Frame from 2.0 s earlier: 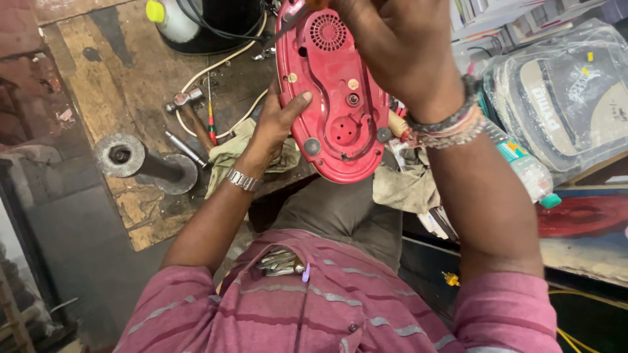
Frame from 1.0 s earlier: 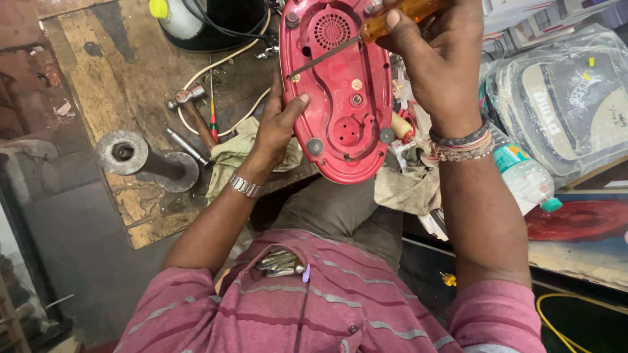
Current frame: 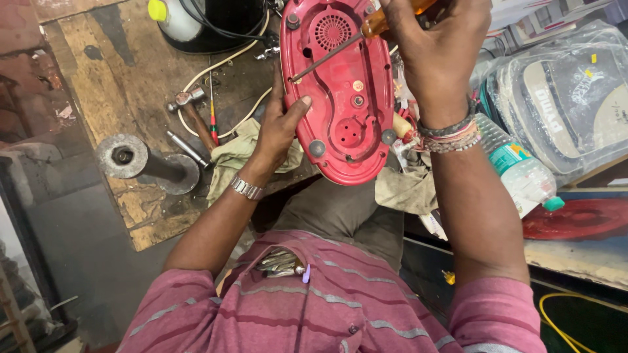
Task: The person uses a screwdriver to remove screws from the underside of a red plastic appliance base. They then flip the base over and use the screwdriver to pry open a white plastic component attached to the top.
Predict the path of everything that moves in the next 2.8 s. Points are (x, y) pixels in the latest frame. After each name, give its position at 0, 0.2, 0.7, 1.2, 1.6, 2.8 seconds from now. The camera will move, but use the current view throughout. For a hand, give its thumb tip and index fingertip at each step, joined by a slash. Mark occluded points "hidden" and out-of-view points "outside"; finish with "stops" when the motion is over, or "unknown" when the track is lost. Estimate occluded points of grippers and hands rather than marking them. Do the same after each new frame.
orange-handled screwdriver: (375, 24) (374, 24) (384, 20) (382, 19) (376, 12) (317, 7)
right hand: outside outside outside outside outside (293, 27)/outside

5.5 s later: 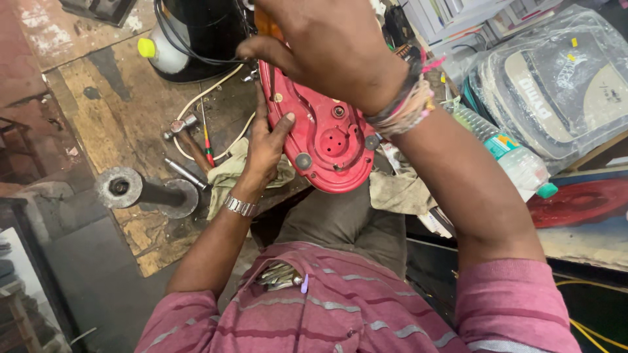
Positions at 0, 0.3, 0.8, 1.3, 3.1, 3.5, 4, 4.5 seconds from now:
red plastic appliance base: (318, 98) (318, 98) (317, 99) (318, 98) (307, 97) (326, 138) (325, 147) (297, 102)
orange-handled screwdriver: (267, 27) (274, 24) (266, 27) (264, 31) (394, 29) (406, 25) (409, 87) (458, 66)
left hand: (293, 115)/(261, 81) (292, 115)/(261, 82) (293, 115)/(263, 80) (292, 116)/(264, 82) (276, 42)/(257, 18) (305, 92)/(291, 54) (300, 105)/(284, 73) (279, 43)/(272, 43)
right hand: (258, 53)/(264, 9) (266, 48)/(277, 6) (263, 56)/(244, 7) (268, 55)/outside (411, 20)/(422, 8) (418, 36)/outside (411, 89)/(462, 60) (448, 82)/(488, 45)

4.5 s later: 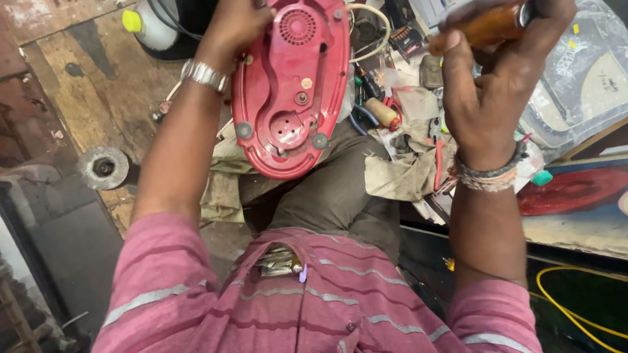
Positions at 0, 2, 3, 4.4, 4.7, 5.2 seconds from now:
red plastic appliance base: (291, 78) (297, 85) (288, 96) (319, 89) (304, 59) (283, 71)
orange-handled screwdriver: (466, 34) (355, 120) (356, 104) (382, 79) (374, 90) (360, 113)
right hand: (454, 53)/(501, 9) (332, 100)/(342, 113) (336, 109)/(337, 111) (359, 79)/(357, 70) (352, 51)/(350, 57) (333, 67)/(339, 73)

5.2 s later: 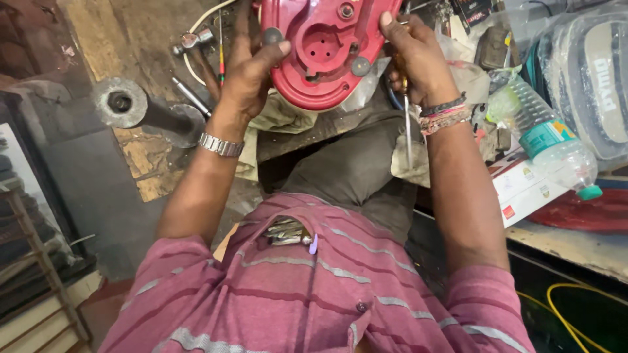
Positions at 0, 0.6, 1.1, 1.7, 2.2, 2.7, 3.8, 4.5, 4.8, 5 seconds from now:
red plastic appliance base: (329, 18) outside (266, 50) stops
orange-handled screwdriver: (404, 83) (381, 144) (377, 141) (369, 140) (368, 140) (372, 137) (363, 139) (363, 135) (362, 136) (356, 140)
pale green cloth rag: (270, 120) (270, 120) (270, 120) (251, 116) (252, 109) (252, 109) (251, 121) (309, 194) (233, 164) (181, 158)
left hand: (278, 47)/outside (244, 16)/outside (374, 96)/(362, 51) (300, 116)/(296, 93) (354, 43)/(352, 46) (350, 99)/(351, 94) (272, 113)/(286, 82) (299, 196)/(305, 186) (253, 161)/(248, 157) (256, 151)/(257, 134)
right hand: (387, 22)/(391, 31) (355, 137)/(371, 128) (356, 135)/(371, 124) (355, 138)/(370, 134) (355, 139)/(370, 134) (356, 137)/(368, 129) (349, 139)/(364, 139) (349, 135)/(363, 134) (348, 137)/(362, 136) (348, 140)/(361, 135)

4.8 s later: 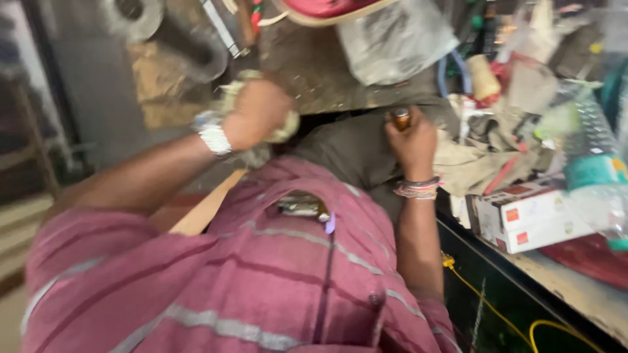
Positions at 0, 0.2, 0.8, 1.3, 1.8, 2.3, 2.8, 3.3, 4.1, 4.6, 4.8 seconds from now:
red plastic appliance base: (329, 7) (329, 7) (329, 7) (329, 7) (329, 7) outside outside (425, 81) (435, 103) (431, 113) (433, 112)
orange-handled screwdriver: (401, 121) (394, 123) (394, 119) (398, 119) (401, 115) (400, 117) (402, 117) (506, 140) (515, 134) (507, 151) (510, 149)
pale green cloth rag: (257, 116) (204, 97) (233, 97) stops
left hand: (278, 118)/(274, 112) (287, 108)/(292, 90) outside outside outside outside outside (332, 159)/(351, 106) (336, 80)/(338, 70) outside outside
right hand: (386, 117)/(402, 120) (385, 121)/(400, 119) (384, 120)/(398, 120) (384, 118)/(398, 120) (389, 116)/(402, 116) (389, 116)/(403, 117) (390, 117)/(404, 120) (485, 120)/(491, 122) (502, 109)/(514, 108) (497, 126)/(507, 125) (498, 124)/(509, 122)

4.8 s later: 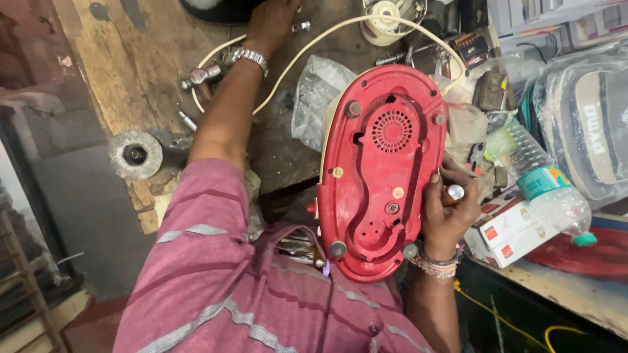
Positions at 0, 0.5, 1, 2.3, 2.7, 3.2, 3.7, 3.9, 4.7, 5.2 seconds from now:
red plastic appliance base: (382, 173) (369, 165) (366, 160) (368, 184) (368, 184) (368, 184) (358, 163) (357, 163) (357, 164) (354, 160)
orange-handled screwdriver: (452, 195) (444, 181) (452, 170) (441, 191) (428, 173) (485, 161) (459, 160) (457, 159) (453, 158) (453, 168)
left hand: (291, 11)/(298, 2) (293, 24)/(296, 19) (280, 46)/(277, 40) (369, 141)/(378, 133) (395, 125)/(406, 129) (418, 148)/(428, 131) (439, 122)/(429, 112) (436, 129)/(429, 113) (432, 128)/(425, 117) (427, 124)/(422, 110)
right hand: (436, 175)/(445, 172) (427, 165)/(437, 160) (438, 154)/(448, 151) (412, 186)/(424, 178) (408, 165)/(426, 152) (449, 157)/(455, 152) (430, 161)/(428, 159) stops

